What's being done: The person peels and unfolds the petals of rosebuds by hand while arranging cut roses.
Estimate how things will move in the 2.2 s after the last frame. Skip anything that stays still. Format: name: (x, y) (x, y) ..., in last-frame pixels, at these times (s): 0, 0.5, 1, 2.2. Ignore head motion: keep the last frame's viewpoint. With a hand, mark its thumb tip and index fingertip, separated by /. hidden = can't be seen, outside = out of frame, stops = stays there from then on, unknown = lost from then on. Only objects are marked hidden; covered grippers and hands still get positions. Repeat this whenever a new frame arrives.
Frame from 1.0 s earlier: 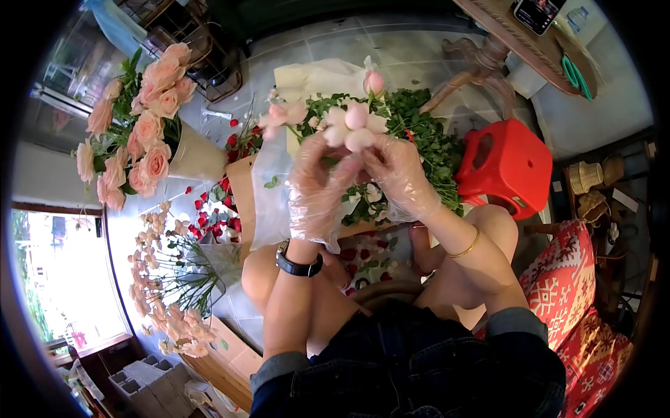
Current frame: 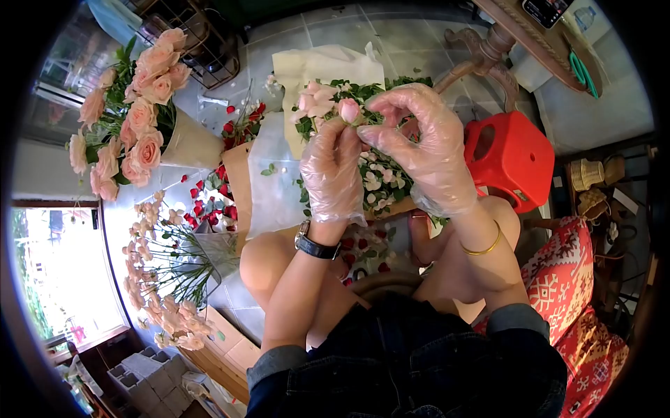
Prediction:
left hand: (351, 127)/(353, 120) (355, 131)/(356, 125) (357, 132)/(363, 129) (365, 136)/(366, 128)
right hand: (371, 130)/(380, 110) (369, 133)/(382, 120) (380, 126)/(383, 117) (371, 132)/(387, 126)

